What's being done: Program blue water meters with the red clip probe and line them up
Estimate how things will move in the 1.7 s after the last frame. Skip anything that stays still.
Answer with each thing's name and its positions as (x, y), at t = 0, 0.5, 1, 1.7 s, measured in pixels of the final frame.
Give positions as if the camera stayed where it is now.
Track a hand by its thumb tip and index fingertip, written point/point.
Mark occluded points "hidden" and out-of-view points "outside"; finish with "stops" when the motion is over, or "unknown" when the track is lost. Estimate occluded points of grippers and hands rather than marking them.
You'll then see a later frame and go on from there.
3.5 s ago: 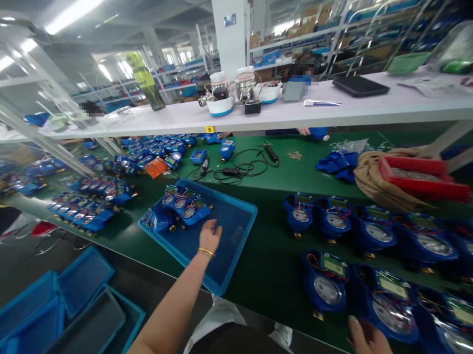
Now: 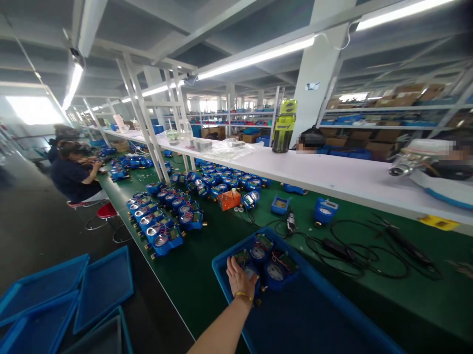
blue water meter: (244, 271) (245, 272) (267, 293) outside
blue plastic tray: (296, 310) (296, 310) (290, 323) (292, 288)
left hand: (252, 278)/(235, 258) (249, 272)/(246, 275) (271, 295)/(267, 295) outside

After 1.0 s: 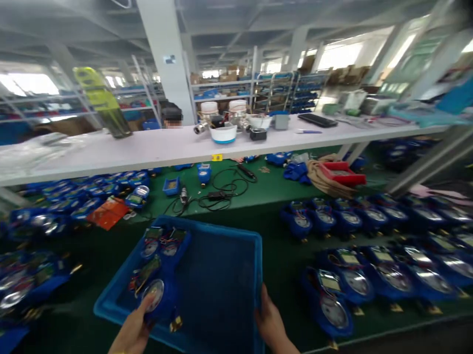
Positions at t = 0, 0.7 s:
blue water meter: (155, 290) (274, 221)
blue plastic tray: (194, 285) (197, 255)
left hand: (159, 288)/(160, 290) (274, 219)/(272, 222)
right hand: (259, 307)/(262, 283) (252, 306)/(250, 273)

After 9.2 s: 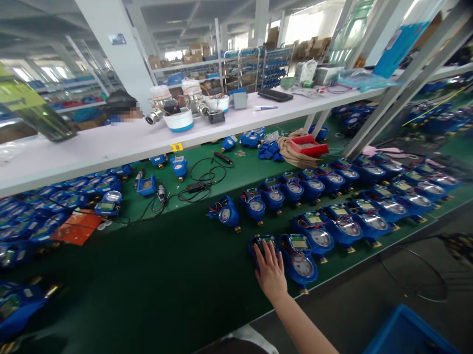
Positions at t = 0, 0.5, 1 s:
blue water meter with loose display: (225, 211) (224, 208) (209, 269)
right hand: (263, 269)/(255, 246) (224, 207)/(231, 202) (212, 264)/(213, 263)

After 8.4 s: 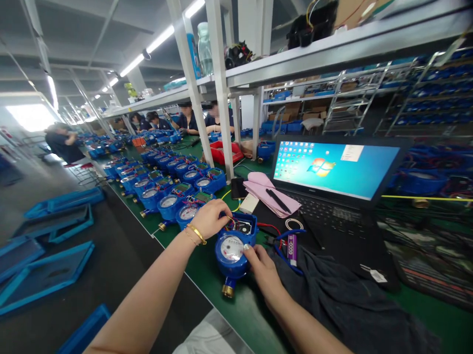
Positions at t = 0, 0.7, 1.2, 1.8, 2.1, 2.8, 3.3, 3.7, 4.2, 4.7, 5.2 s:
blue water meter with loose display: (235, 248) (233, 249) (231, 247) (230, 248) (233, 247) (223, 240) (217, 238) (221, 239) (231, 237) (241, 250) (238, 248)
blue-handled cutting pliers: (284, 244) (284, 244) (284, 244) (284, 244) (284, 244) (285, 247) (286, 247) (318, 232) (269, 212) stops
left hand: (227, 217)/(232, 218) (213, 217)/(218, 217) (217, 216)/(222, 217) (230, 217)/(234, 218) (228, 218)/(231, 219) (220, 210)/(222, 214) (193, 210)/(199, 208) (220, 241)/(228, 229) (246, 262)/(252, 246) (221, 235)/(227, 231) (219, 234)/(219, 222)
right hand: (244, 247)/(247, 256) (249, 251)/(256, 252) (242, 218)/(236, 218) (240, 232)/(229, 232) (279, 241)/(274, 238) (290, 265)/(292, 266) (294, 261)/(297, 261) (320, 248)/(326, 257) (249, 223)/(255, 225) stops

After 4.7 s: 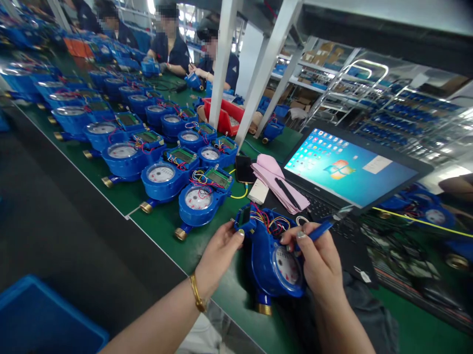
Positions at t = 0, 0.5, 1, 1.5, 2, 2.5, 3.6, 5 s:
blue water meter with loose display: (273, 258) (276, 258) (281, 263) (277, 262) (276, 264) (274, 262) (267, 257) (260, 257)
blue-handled cutting pliers: (327, 224) (324, 225) (321, 223) (315, 227) (311, 223) (311, 223) (378, 249) (279, 249)
left hand: (241, 232)/(239, 224) (239, 232)/(243, 218) (271, 211)/(276, 208) (266, 214)/(269, 218) (266, 217)/(267, 221) (265, 219)/(269, 222) (264, 214)/(268, 222) (247, 213)/(252, 217)
right hand: (299, 231)/(303, 237) (297, 232)/(300, 234) (295, 231)/(296, 235) (293, 234)/(295, 231) (288, 236)/(289, 234) (289, 236)/(288, 235) (403, 275)/(381, 296) (274, 246)/(281, 266)

